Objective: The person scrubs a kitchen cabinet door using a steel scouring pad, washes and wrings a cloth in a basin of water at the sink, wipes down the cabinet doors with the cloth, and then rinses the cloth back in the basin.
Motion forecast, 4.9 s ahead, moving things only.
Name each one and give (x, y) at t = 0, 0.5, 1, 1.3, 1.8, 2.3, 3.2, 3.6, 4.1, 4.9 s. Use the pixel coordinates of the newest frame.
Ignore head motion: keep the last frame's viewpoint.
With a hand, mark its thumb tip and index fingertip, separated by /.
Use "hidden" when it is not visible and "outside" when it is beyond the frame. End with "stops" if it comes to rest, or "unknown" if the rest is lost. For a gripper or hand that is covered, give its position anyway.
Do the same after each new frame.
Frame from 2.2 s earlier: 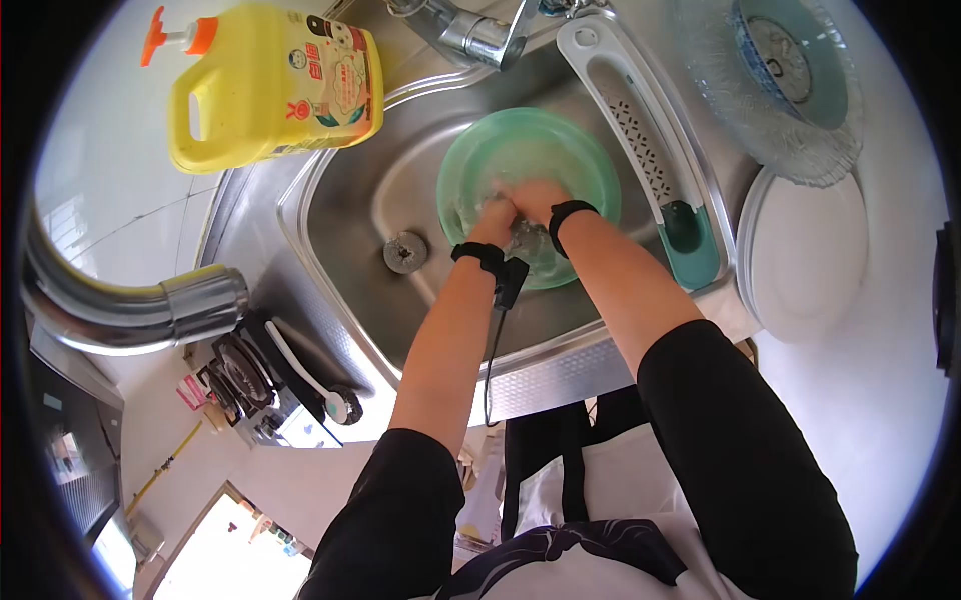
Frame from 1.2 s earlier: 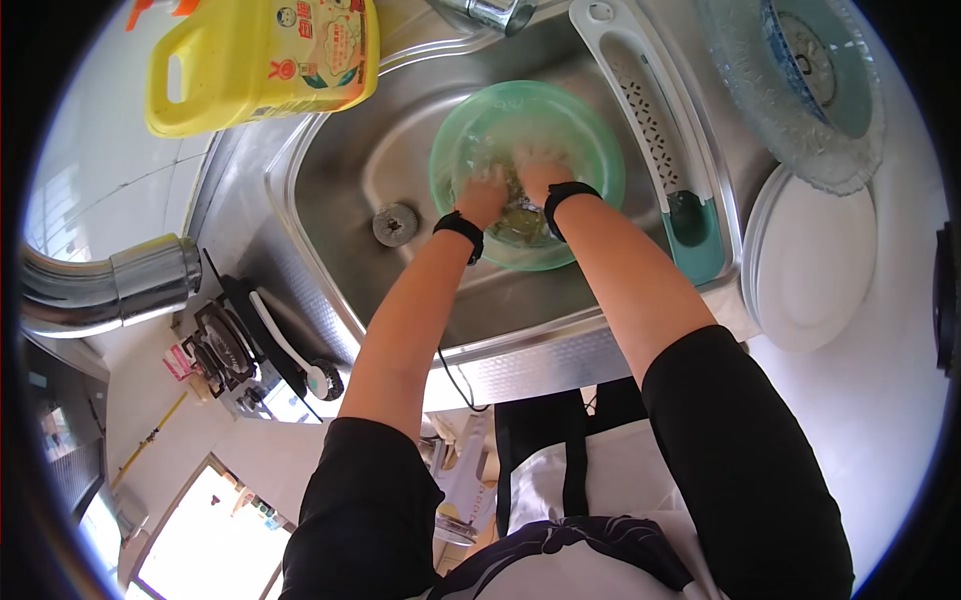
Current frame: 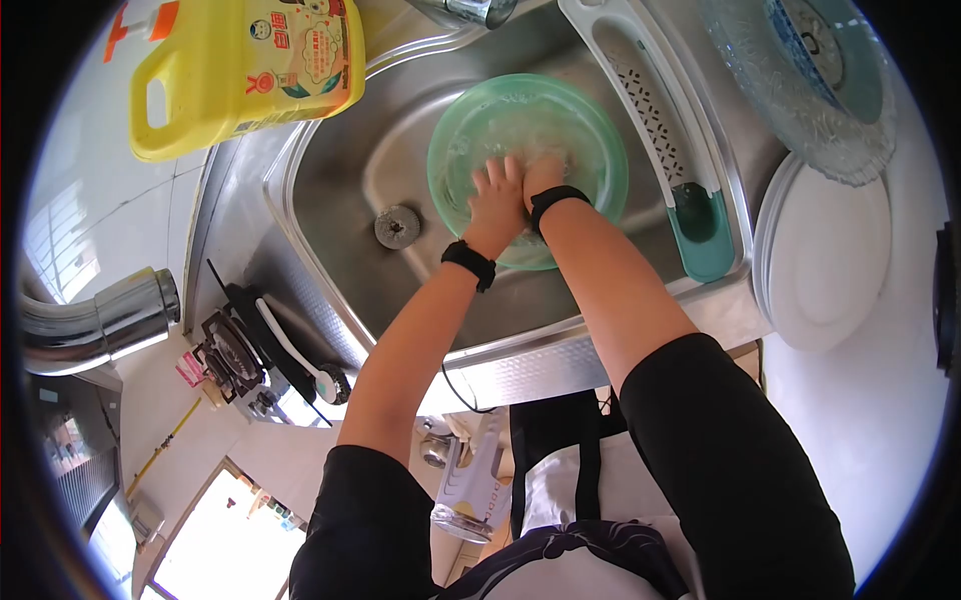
olive green cloth: (505, 218) (491, 217) (474, 216) (455, 215) (448, 205) (411, 274) (393, 325) (386, 349) (383, 379) (404, 357)
left hand: (530, 211)/(515, 173) (513, 195)/(509, 179) (470, 224)/(443, 207) (452, 221)/(428, 205) (437, 255)/(429, 232) (384, 276)/(417, 252) (439, 347)/(422, 336) (404, 377)/(404, 357) (408, 427)/(390, 416) (415, 341)/(411, 327)
right hand: (529, 169)/(529, 157) (527, 163)/(531, 143) (469, 161)/(484, 156) (437, 177)/(431, 197) (431, 190)/(430, 195) (400, 243)/(404, 248) (406, 288)/(415, 286) (363, 320)/(358, 285) (415, 367)/(394, 357) (401, 344)/(394, 339)

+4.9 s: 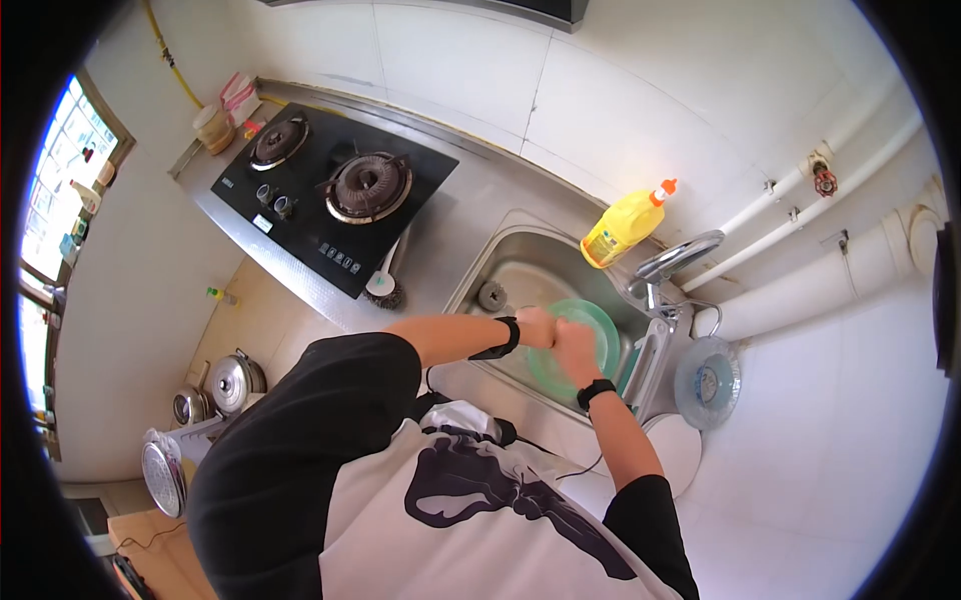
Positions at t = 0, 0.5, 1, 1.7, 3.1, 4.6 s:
olive green cloth: (549, 339) (557, 342) (560, 345) (564, 350) (562, 376) (228, 462)
left hand: (544, 341)/(542, 336) (542, 345)/(539, 339) (541, 352)/(542, 347) (561, 341)/(561, 336) (553, 372)/(554, 358) (226, 464)/(235, 452)
right hand: (554, 335)/(561, 332) (546, 359)/(546, 351) (565, 344)/(569, 338) (556, 360)/(565, 361) (581, 377)/(577, 362) (198, 422)/(214, 432)

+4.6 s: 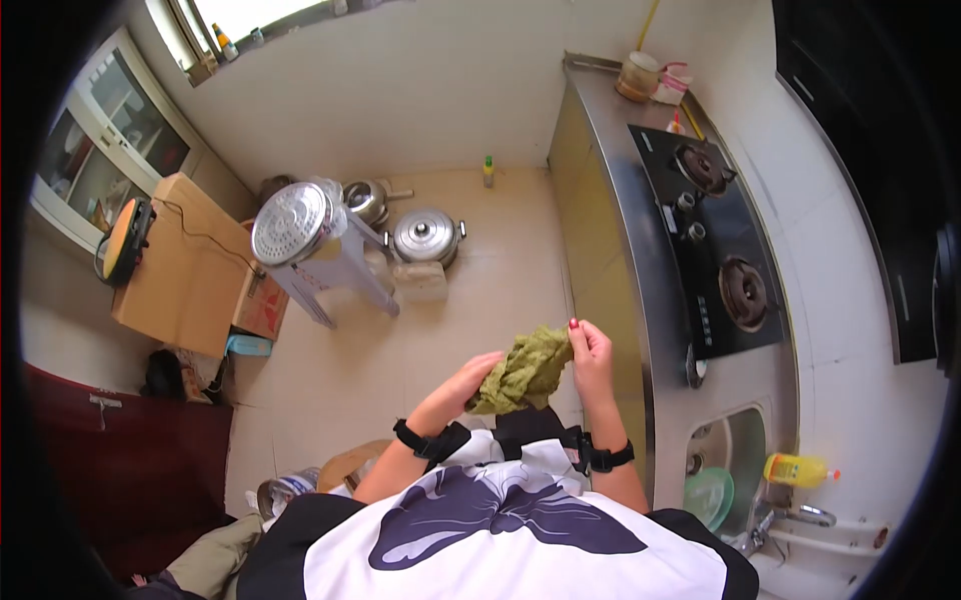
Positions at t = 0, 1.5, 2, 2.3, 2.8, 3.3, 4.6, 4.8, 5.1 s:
olive green cloth: (524, 371) (535, 103) (509, 92) (509, 99) (430, 105) (477, 72) (536, 86) (553, 67) (555, 89)
olive green cloth: hidden hidden (534, 143) (542, 139) (607, 121) (602, 115) stops
left hand: (498, 359)/(514, 358) (535, 93)/(543, 96) (504, 83)/(503, 80) (489, 100)/(488, 98) (439, 100)/(434, 91) (483, 75)/(488, 59) (534, 77)/(532, 78) (544, 65)/(546, 60) (551, 71)/(556, 77)
right hand: (572, 323)/(572, 348) (564, 94)/(556, 94) (539, 85)/(536, 85) (557, 92)/(556, 91) (591, 75)/(606, 77) (530, 95)/(523, 87) (550, 88)/(543, 82) (563, 78)/(560, 76) (571, 84)/(573, 85)

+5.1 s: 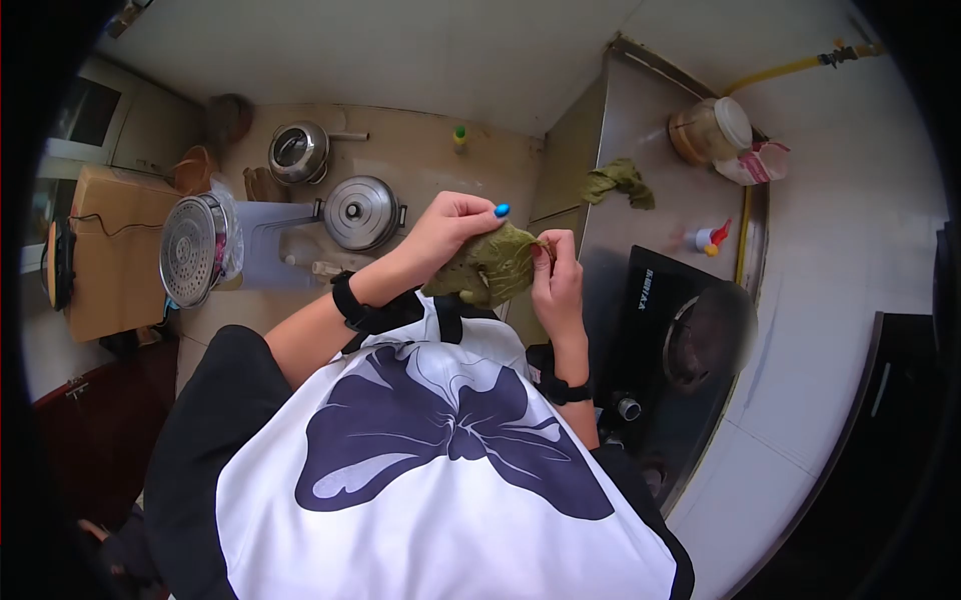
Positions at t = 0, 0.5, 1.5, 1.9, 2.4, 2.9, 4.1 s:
olive green cloth: (486, 265) (513, 186) (578, 198) (596, 152) (590, 95) (559, 141) (573, 132)
left hand: (498, 217)/(504, 231) (520, 197)/(534, 186) (587, 208)/(591, 195) (602, 164)/(607, 156) (597, 98)/(599, 96) (566, 143)/(565, 141) (582, 140)/(577, 130)
right hand: (537, 244)/(541, 244) (538, 161)/(547, 161) (573, 169)/(608, 170) (585, 180)/(612, 180) (597, 186)/(620, 186) (609, 191)/(629, 191) (653, 169)/(674, 162)

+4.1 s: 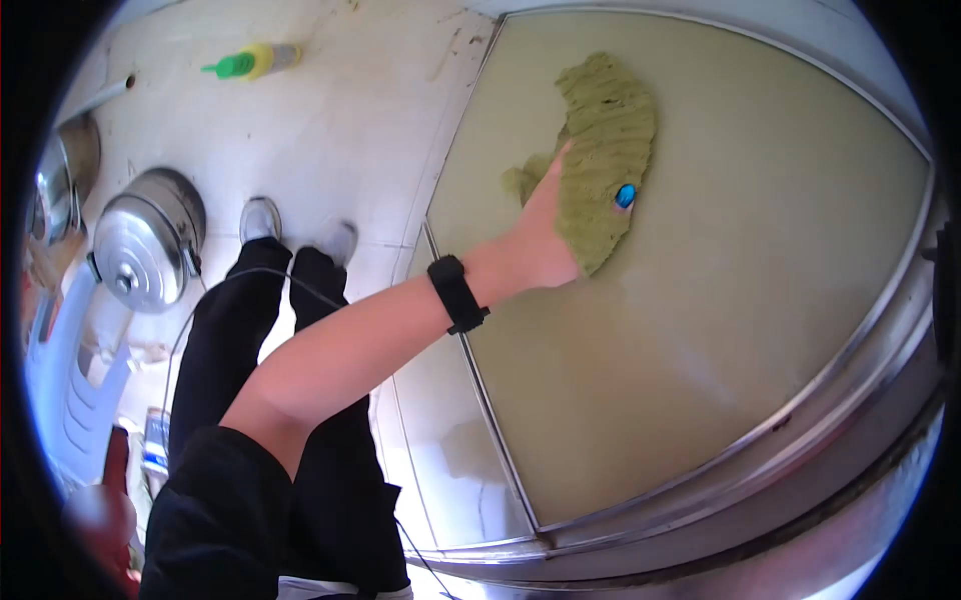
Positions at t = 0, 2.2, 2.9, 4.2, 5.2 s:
olive green cloth: (604, 153) (506, 35) (562, 395) (553, 236) (503, 156)
left hand: (628, 220)/(624, 149) (516, 41)/(525, 44) (580, 353)/(601, 409) (530, 272)/(559, 261) (516, 173)/(558, 155)
right hand: outside/(727, 590) (438, 471)/(458, 472) (454, 459)/(474, 456) (439, 461)/(462, 462) (426, 439)/(450, 437)

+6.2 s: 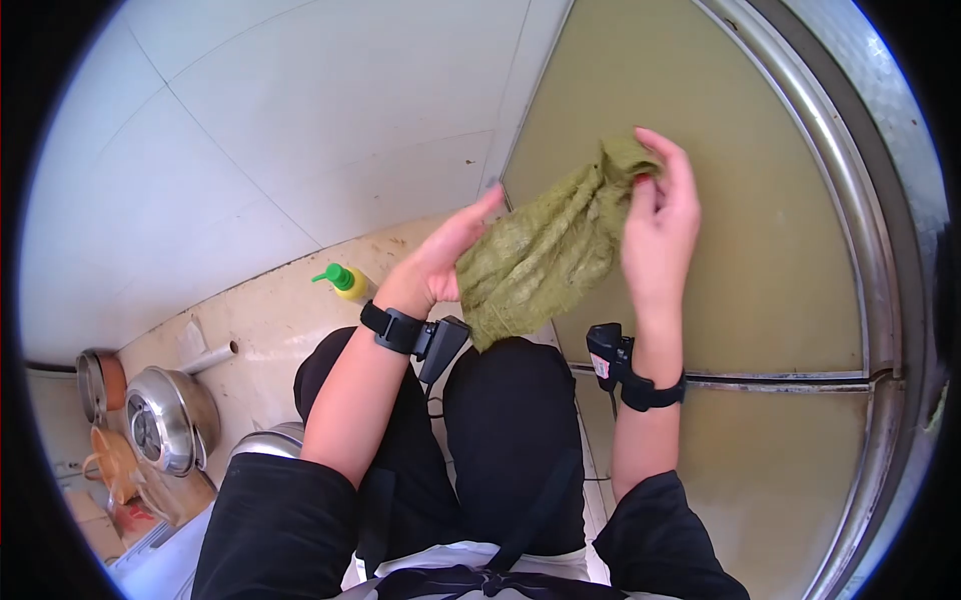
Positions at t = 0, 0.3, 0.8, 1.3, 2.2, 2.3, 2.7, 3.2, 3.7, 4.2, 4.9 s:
olive green cloth: (548, 247) (519, 214) (554, 113) (558, 108) (641, 150) (659, 180) (711, 308) (602, 181) (542, 154) (634, 251) (634, 303)
left hand: (499, 200)/(543, 232) (477, 179)/(525, 177) (565, 115)/(554, 97) (576, 120)/(575, 108) (711, 332)/(753, 305) (702, 280)/(723, 232) (680, 363)/(719, 356) (579, 211)/(596, 173) (563, 165)/(545, 133) (630, 320)/(663, 281) (605, 333)/(628, 337)
right hand: (648, 176)/(645, 136) (554, 324)/(553, 275) (743, 559)/(773, 549) (776, 511)/(813, 502) (654, 463)/(683, 445) (652, 460)/(681, 442) (634, 459)/(665, 446) (645, 379)/(689, 365) (656, 400)/(694, 377) (656, 393)/(702, 375) (642, 378)/(677, 357)

